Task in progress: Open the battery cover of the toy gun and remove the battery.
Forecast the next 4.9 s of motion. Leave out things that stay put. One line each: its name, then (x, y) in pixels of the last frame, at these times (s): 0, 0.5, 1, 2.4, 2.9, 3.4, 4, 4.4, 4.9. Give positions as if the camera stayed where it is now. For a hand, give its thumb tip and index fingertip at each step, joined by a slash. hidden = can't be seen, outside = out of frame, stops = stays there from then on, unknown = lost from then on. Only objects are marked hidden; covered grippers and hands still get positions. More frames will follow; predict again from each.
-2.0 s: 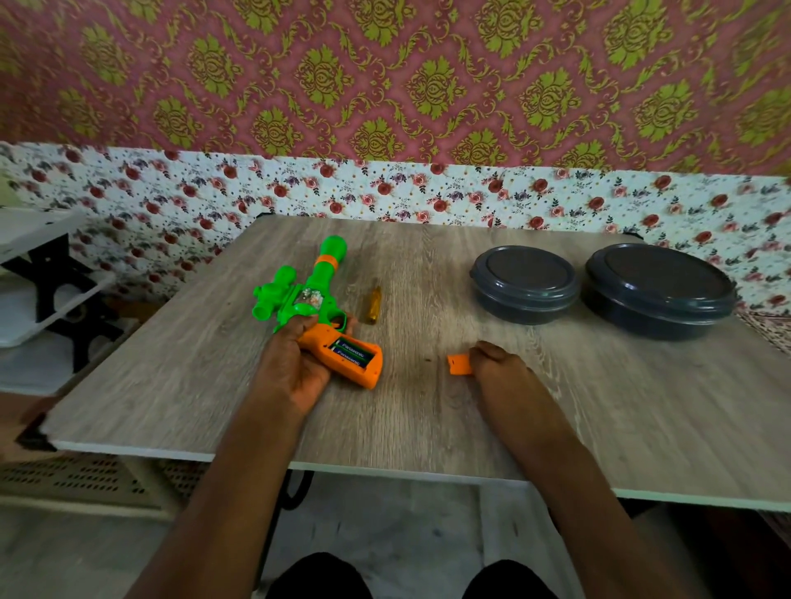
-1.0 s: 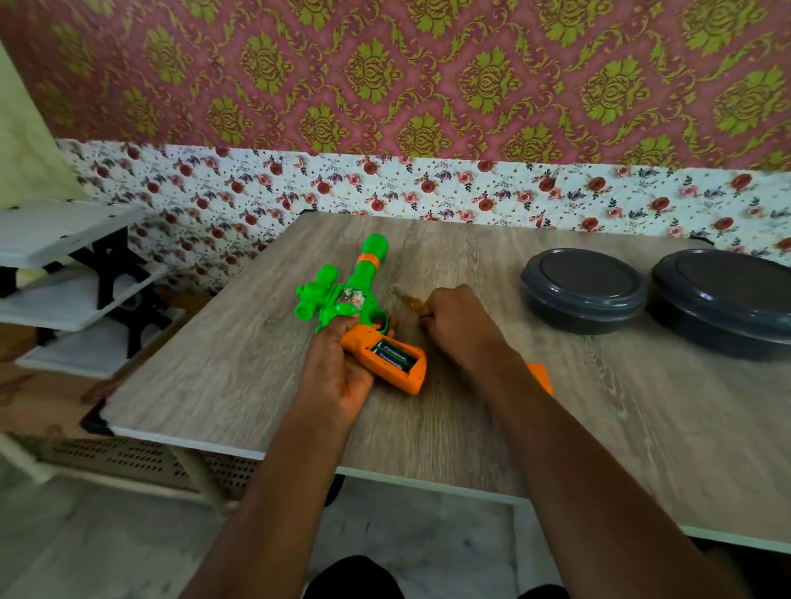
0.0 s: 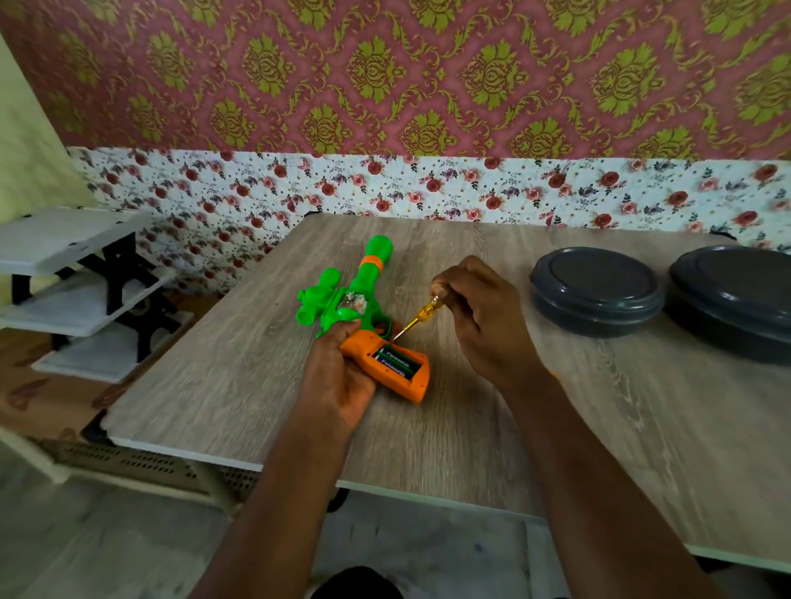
yellow-handled screwdriver: (423, 314) (420, 309) (419, 302) (372, 285) (384, 260) (401, 315) (416, 292) (423, 286) (438, 293)
blue AA battery: (399, 359) (399, 359) (399, 359) (405, 361) (401, 356) (397, 356) (425, 315) stops
right hand: (443, 284)/(437, 290) (421, 281)/(441, 274) (419, 296)/(425, 272) (358, 276)/(357, 252) (377, 249)/(368, 223) (388, 354)/(404, 335) (427, 318)/(424, 292) (421, 310)/(424, 288) (438, 309)/(433, 290)

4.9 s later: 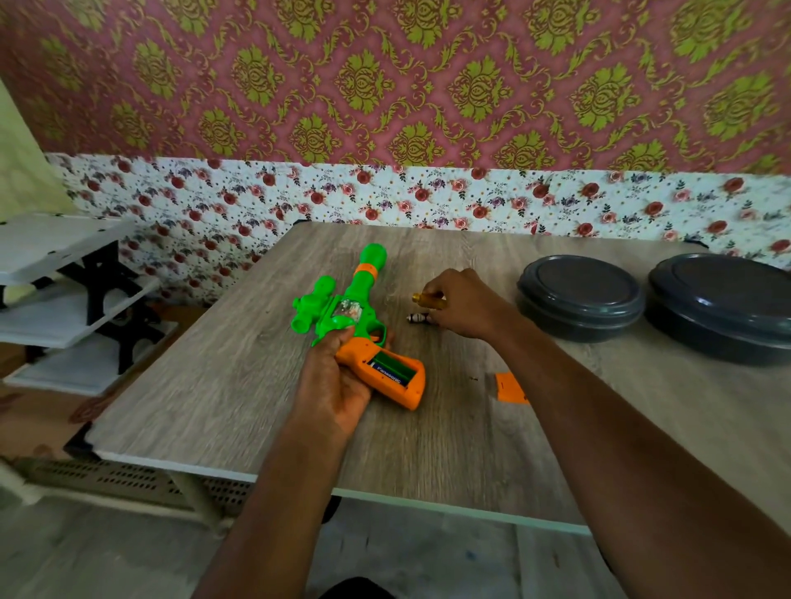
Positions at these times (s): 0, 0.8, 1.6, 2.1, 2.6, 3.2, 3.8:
yellow-handled screwdriver: (429, 300) (427, 300) (429, 315) (459, 345) (481, 341) (405, 352) (426, 321)
blue AA battery: (388, 372) (388, 372) (388, 372) (388, 372) (396, 371) (391, 366) (422, 342)
left hand: (358, 330)/(359, 319) (355, 332)/(357, 319) (360, 330)/(364, 320) (358, 330)/(357, 321) (355, 332)/(356, 324) (358, 332)/(367, 322) (355, 314)/(352, 310)
right hand: (430, 316)/(425, 298) (412, 296)/(414, 282) (402, 316)/(419, 279) (438, 330)/(472, 321) (479, 321)/(511, 309) (394, 373)/(386, 338) (434, 339)/(430, 319)

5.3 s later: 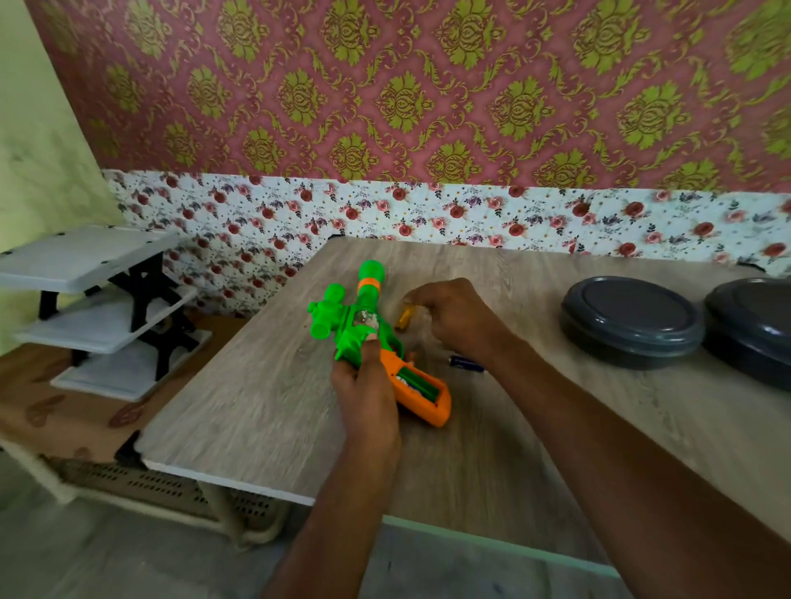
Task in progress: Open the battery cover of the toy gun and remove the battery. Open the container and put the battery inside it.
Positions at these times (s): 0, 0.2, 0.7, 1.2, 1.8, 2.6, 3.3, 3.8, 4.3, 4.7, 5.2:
green and orange toy gun: (366, 331) (367, 325) (387, 306) (376, 315) (401, 292) (463, 273) (362, 312) (367, 334) (371, 347) stops
left hand: (371, 333)/(370, 332) (364, 334)/(366, 327) (405, 331)/(369, 297) (396, 337)/(356, 304) (431, 314)/(383, 273) (470, 314)/(467, 252) (354, 332)/(347, 312) (365, 364)/(354, 341) (382, 358)/(374, 392) (374, 363)/(350, 374) (491, 351)/(495, 337)
right hand: (440, 318)/(410, 301) (424, 343)/(414, 334) (445, 371)/(422, 371) (441, 375)/(427, 352) (443, 361)/(423, 350) (448, 378)/(436, 360) (486, 390)/(465, 367) (484, 391)/(469, 376) (486, 377)/(474, 364) (491, 382)/(482, 357) (576, 342)/(579, 320)

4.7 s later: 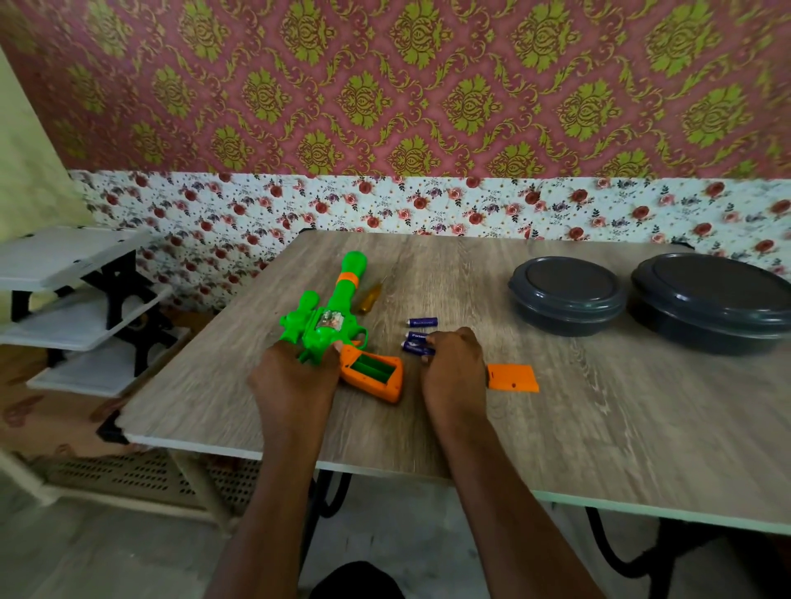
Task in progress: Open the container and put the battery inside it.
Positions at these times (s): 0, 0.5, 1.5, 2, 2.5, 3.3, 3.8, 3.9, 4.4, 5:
small clear round container: (566, 315) (566, 315) (518, 273) (515, 283) stops
small dark grey round lid: (567, 283) (567, 283) (534, 251) (537, 261) (540, 263) stops
left hand: (333, 338)/(313, 350) (435, 322)/(438, 309) (494, 258)/(495, 258) (525, 273)/(493, 247) (531, 287)/(490, 242) (537, 288)/(498, 243) (539, 294)/(495, 236) (539, 294)/(495, 237) (543, 294)/(501, 241) (535, 292)/(493, 244)
right hand: (441, 351)/(435, 331) (508, 311)/(511, 292) (556, 290)/(566, 254) (554, 281)/(557, 255) (555, 283)/(562, 260) (562, 279)/(564, 260) (558, 290)/(558, 267) (557, 295)/(558, 264) (569, 285)/(573, 255) (562, 293)/(567, 254)

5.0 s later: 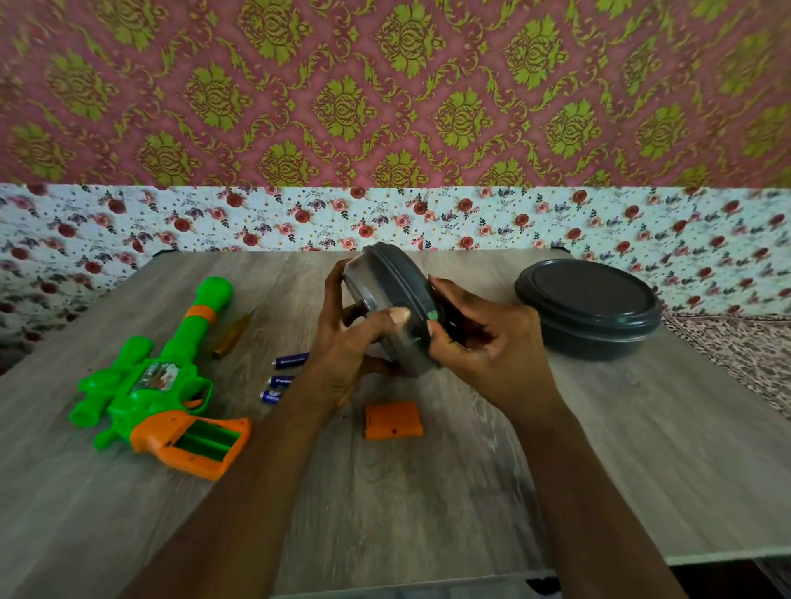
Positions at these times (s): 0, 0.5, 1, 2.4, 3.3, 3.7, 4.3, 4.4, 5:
small clear round container: (388, 314) (391, 316) (391, 315) (397, 316) (403, 322) (394, 321) (423, 343) (426, 341) (425, 348)
small dark grey round lid: (412, 288) (418, 290) (419, 293) (424, 299) (441, 294) (432, 297) (425, 248) (396, 251) (330, 288)
left hand: (405, 319)/(363, 262) (408, 321)/(368, 261) (406, 321)/(369, 261) (418, 321)/(379, 262) (403, 307)/(393, 283) (383, 284)/(351, 269) (374, 324)/(364, 318) (379, 321)/(374, 325) (366, 327)/(367, 344)
right hand: (434, 318)/(436, 272) (437, 321)/(437, 282) (436, 335)/(433, 285) (452, 330)/(448, 308) (453, 323)/(450, 305) (443, 317)/(444, 296) (465, 248)/(459, 239) (433, 252)/(428, 241) (349, 319)/(335, 285)

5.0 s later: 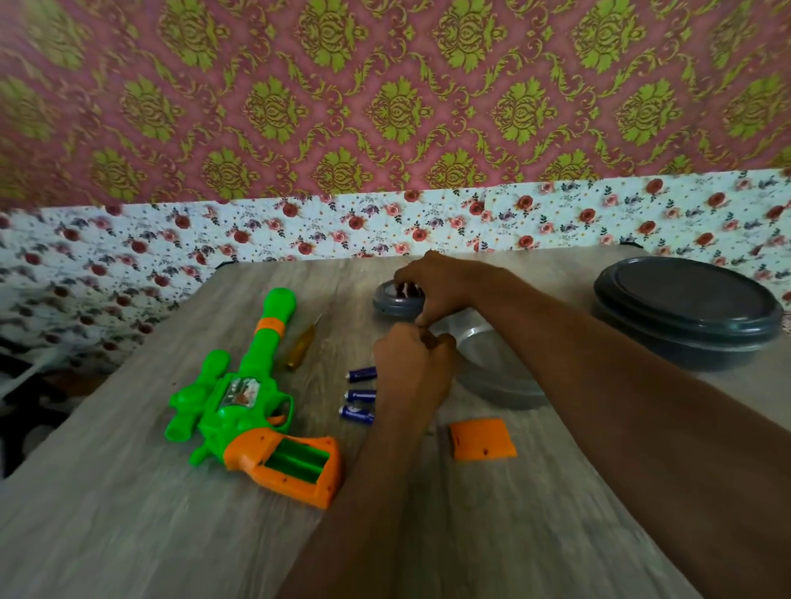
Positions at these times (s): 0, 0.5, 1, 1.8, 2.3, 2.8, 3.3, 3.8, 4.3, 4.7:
small dark grey round lid: (405, 299) (418, 301) (463, 310) (463, 310) (463, 310) (463, 310) (463, 310) (463, 310) (434, 318) (435, 319)
left hand: (441, 338)/(444, 357) (431, 330)/(439, 343) (393, 357)/(402, 326) (399, 384)/(401, 358) (408, 360)/(398, 330) (522, 300)/(500, 302) (544, 360)/(540, 350) (419, 289)/(426, 283) (444, 347)/(391, 312) (431, 352)/(405, 279)
right hand: (417, 329)/(400, 293) (412, 305)/(417, 282) (527, 312)/(525, 302) (567, 349)/(574, 337) (565, 348)/(568, 342) (560, 345)/(567, 325) (563, 346)/(563, 344) (558, 352)/(559, 343) (565, 348)/(570, 340) (570, 345)/(576, 338)

